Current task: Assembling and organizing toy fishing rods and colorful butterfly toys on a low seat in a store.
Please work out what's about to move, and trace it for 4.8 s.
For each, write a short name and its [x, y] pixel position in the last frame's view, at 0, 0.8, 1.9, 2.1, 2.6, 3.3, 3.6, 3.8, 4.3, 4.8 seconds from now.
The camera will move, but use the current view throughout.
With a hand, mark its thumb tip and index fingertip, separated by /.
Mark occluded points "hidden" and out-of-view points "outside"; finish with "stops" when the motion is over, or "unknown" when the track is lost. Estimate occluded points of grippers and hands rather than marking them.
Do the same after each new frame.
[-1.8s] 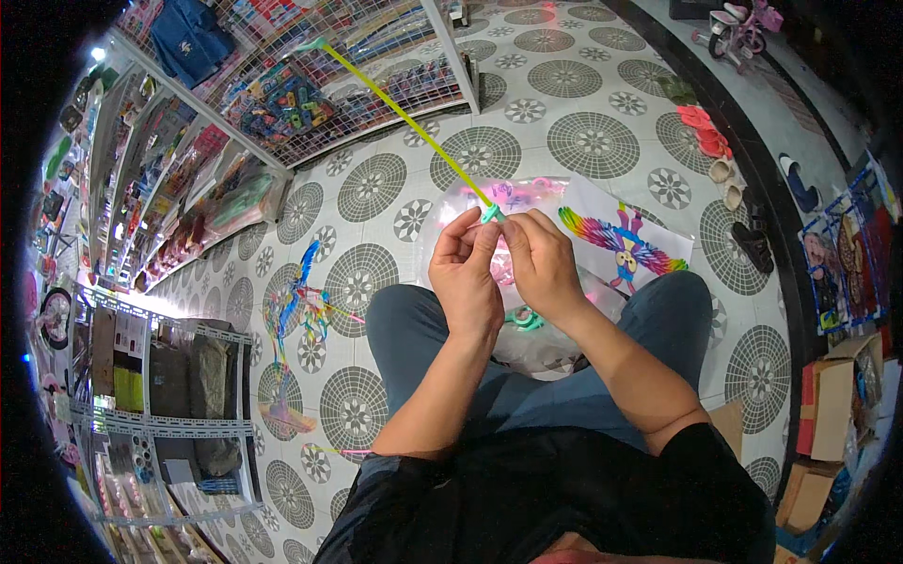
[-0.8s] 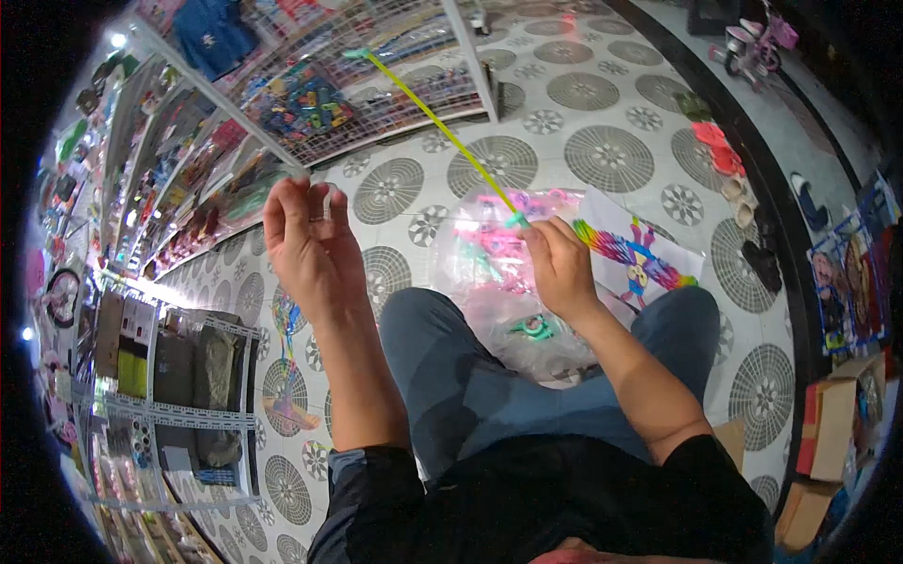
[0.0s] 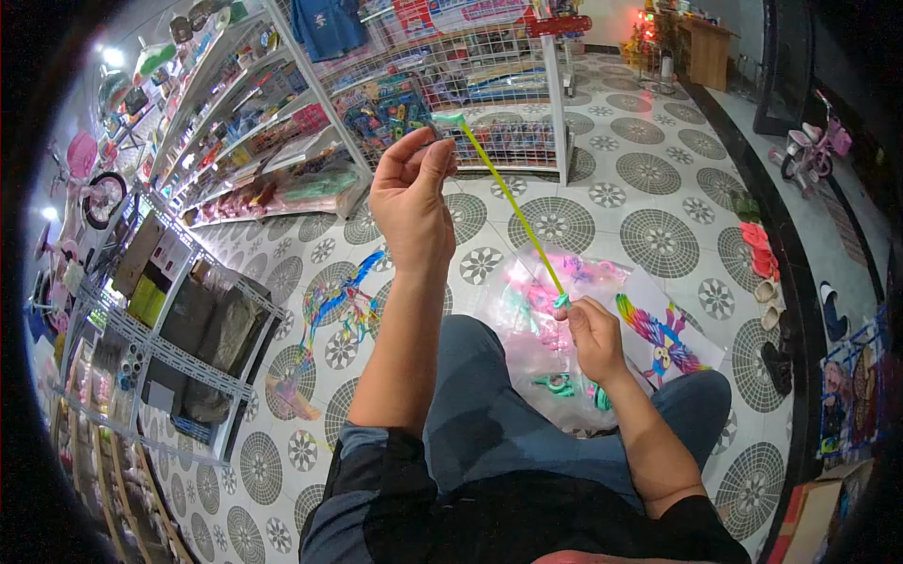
yellow and green toy fishing rod: [562, 299] [556, 304] [580, 295] [585, 289] [613, 284] [635, 272] [693, 302] [729, 323] [739, 450] [626, 415]
left hand: [439, 145]/[426, 132] [421, 149]/[410, 133] [424, 175]/[425, 156] [410, 174]/[417, 165] [286, 181]/[295, 171] [251, 247]/[249, 255] [311, 239]/[293, 259] [384, 231]/[373, 242] [525, 297]/[523, 296] [519, 312]/[516, 311]
right hand: [573, 308]/[565, 318] [567, 313]/[562, 320] [593, 302]/[594, 303] [599, 297]/[600, 299] [624, 291]/[623, 295] [655, 281]/[653, 281] [708, 301]/[710, 302] [739, 331]/[740, 329] [707, 403]/[706, 396] [723, 408]/[724, 395]

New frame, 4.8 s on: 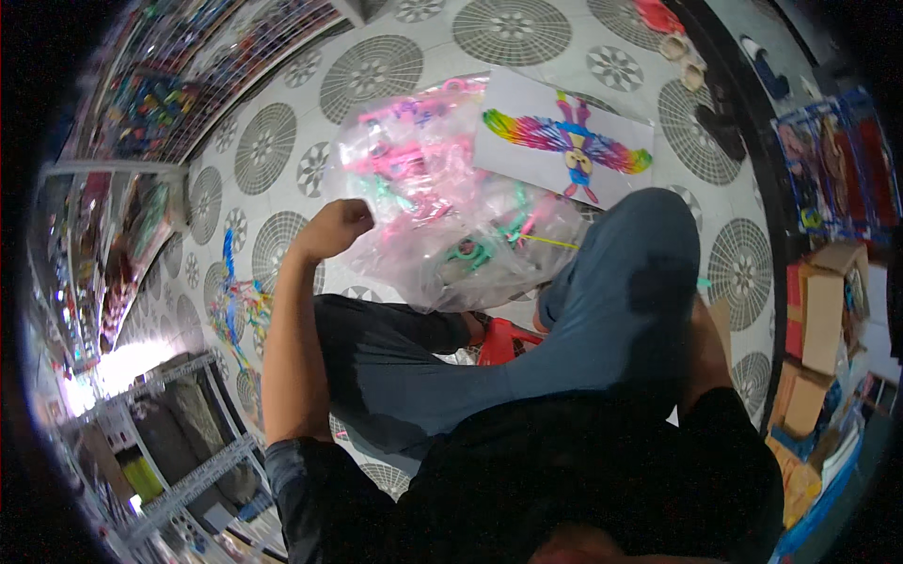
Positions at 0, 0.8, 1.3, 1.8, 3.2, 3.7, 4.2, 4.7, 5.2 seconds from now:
yellow and green toy fishing rod: [567, 245] [548, 256] stops
left hand: [367, 225]/[365, 225] [400, 217]/[394, 211] [392, 196]/[386, 192] [390, 190]/[388, 190] [372, 190]/[395, 197] [384, 197]/[391, 192] [393, 192]/[393, 184] [418, 209]/[403, 212] [407, 195]/[388, 199]
right hand: [684, 212]/[679, 194] [420, 199]/[421, 196] [438, 180]/[449, 187] [413, 177]/[420, 171] [409, 181]/[417, 184] [403, 186]/[409, 190] [410, 189]/[420, 191] [422, 199]/[435, 194] [418, 189]/[428, 185]

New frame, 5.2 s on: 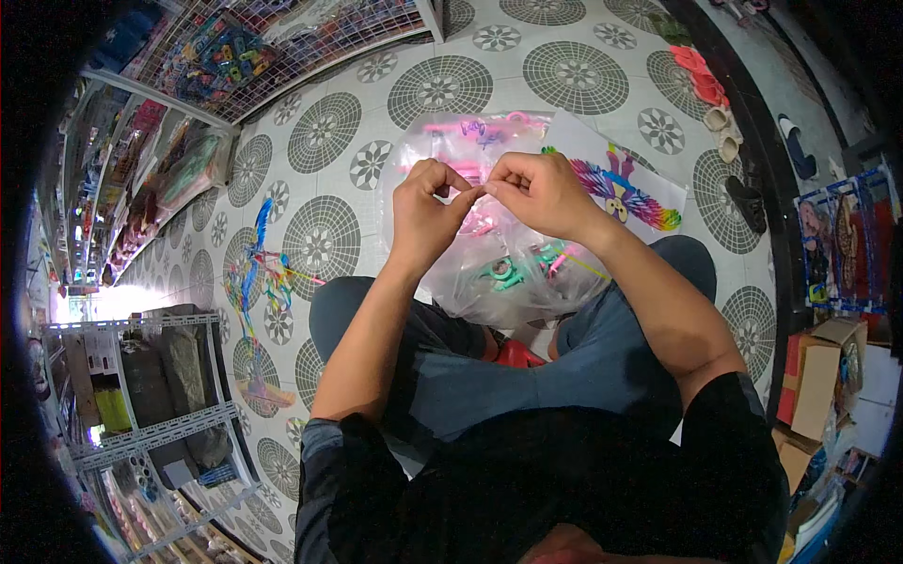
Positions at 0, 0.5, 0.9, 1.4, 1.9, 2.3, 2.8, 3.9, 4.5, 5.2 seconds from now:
cardboard sheet in clear plastic sleeve: [611, 179] [611, 179] [611, 179] [611, 179] [611, 179] [611, 179] [611, 179] [522, 69] [455, 123] [471, 94]
rainbow-winged toy kite with ribbon tails: [614, 186] [614, 186] [614, 186] [614, 186] [614, 186] [614, 186] [614, 186] [568, 117] [468, 92] [491, 75]
left hand: [479, 192]/[461, 192] [474, 187]/[455, 187] [478, 187]/[462, 186] [460, 178]/[450, 176] [449, 185]/[447, 177] [426, 176]/[426, 164] [400, 160]/[394, 146] [410, 138]/[394, 124] [371, 126]/[363, 118] [395, 129]/[390, 133]
right hand: [493, 187]/[501, 187] [501, 178]/[507, 179] [503, 178]/[511, 179] [511, 172]/[519, 175] [501, 180]/[511, 182] [488, 194]/[497, 198] [465, 192]/[459, 180] [609, 48]/[600, 44] [608, 44]/[587, 20] [622, 2]/outside

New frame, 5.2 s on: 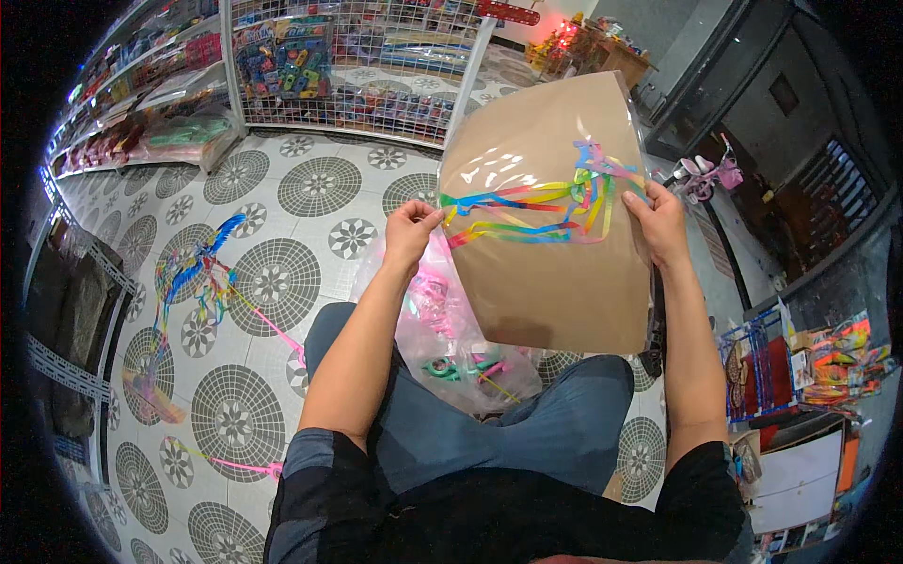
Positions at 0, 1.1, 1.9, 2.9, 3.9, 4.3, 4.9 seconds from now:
cardboard sheet in clear plastic sleeve: [547, 214] [546, 193] [537, 199] [537, 211] stops
rainbow-winged toy kite with ribbon tails: [547, 209] [548, 207] [544, 219] [545, 227] stops
left hand: [441, 213]/[436, 214] [446, 213]/[442, 214] [436, 206]/[427, 194] [439, 203]/[434, 200] [449, 204]/[438, 213] [458, 210]/[455, 203] [460, 213]/[456, 201]

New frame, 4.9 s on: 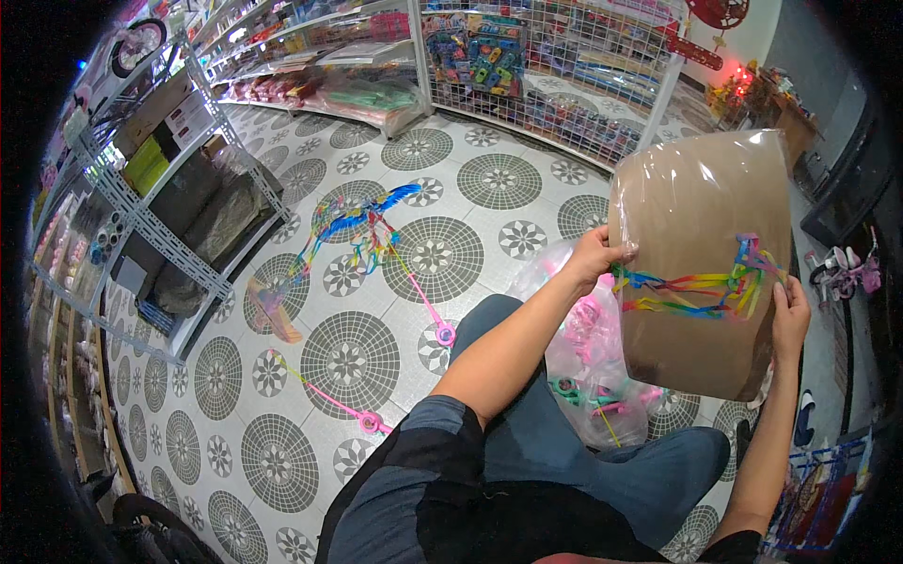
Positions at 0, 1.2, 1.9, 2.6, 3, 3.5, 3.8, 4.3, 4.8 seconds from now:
cardboard sheet in clear plastic sleeve: [700, 262] [696, 259] [690, 252] [683, 248] [677, 227] [688, 221] [692, 223] stops
rainbow-winged toy kite with ribbon tails: [701, 288] [700, 291] [694, 286] [683, 304] [653, 317] [656, 323] [655, 331] stops
left hand: [635, 249]/[634, 236] [637, 250]/[644, 235] [632, 236]/[628, 222] [624, 232]/[619, 215] [617, 227]/[612, 210] [607, 223]/[606, 202] stops
right hand: [779, 283]/[780, 274] [779, 281]/[776, 268] [789, 275]/[784, 276] [803, 277]/[798, 276] [809, 273]/[804, 270] [818, 266]/[811, 268] [811, 251]/[803, 254] [792, 233]/[784, 236] [780, 232]/[781, 233]

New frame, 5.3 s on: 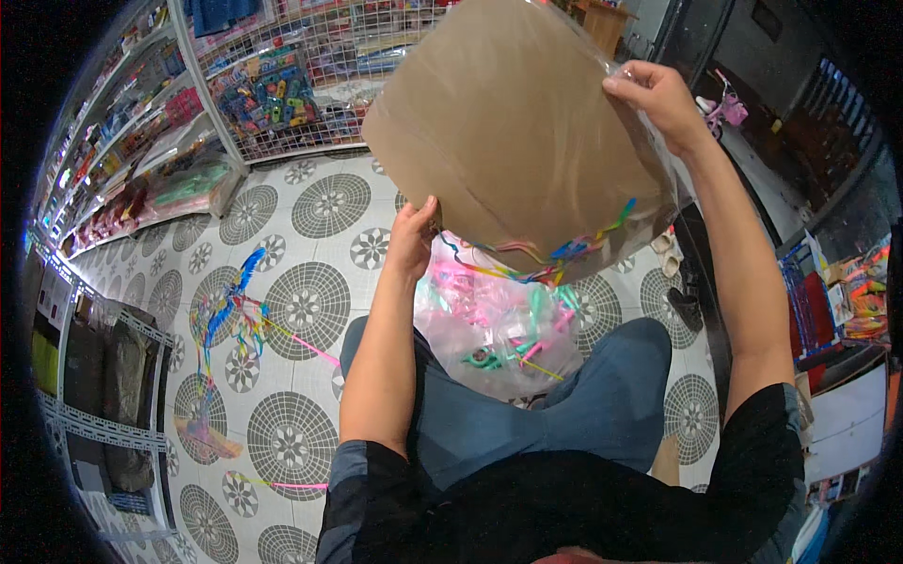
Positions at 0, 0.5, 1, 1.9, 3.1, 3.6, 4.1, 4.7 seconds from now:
cardboard sheet in clear plastic sleeve: [519, 141] [536, 139] [549, 126] [556, 126] [621, 181] [681, 233] [745, 371] [673, 457]
rainbow-winged toy kite with ribbon tails: [536, 259] [532, 251] [489, 229] [477, 227] [366, 278] [388, 268] [395, 270] [419, 274]
left hand: [430, 197]/[439, 187] [472, 224]/[472, 222] [444, 226]/[428, 209] [457, 240]/[451, 235] [370, 217]/[379, 210] [341, 215]/[356, 210] [358, 204]/[372, 204] [390, 212]/[403, 211]
right hand: [608, 85]/[610, 91] [607, 60]/[607, 63] [624, 35]/[624, 41] [642, 13]/[653, 25] [681, 116]/[684, 120] [741, 234]/[740, 233] [771, 349]/[776, 347] [647, 427]/[659, 426]

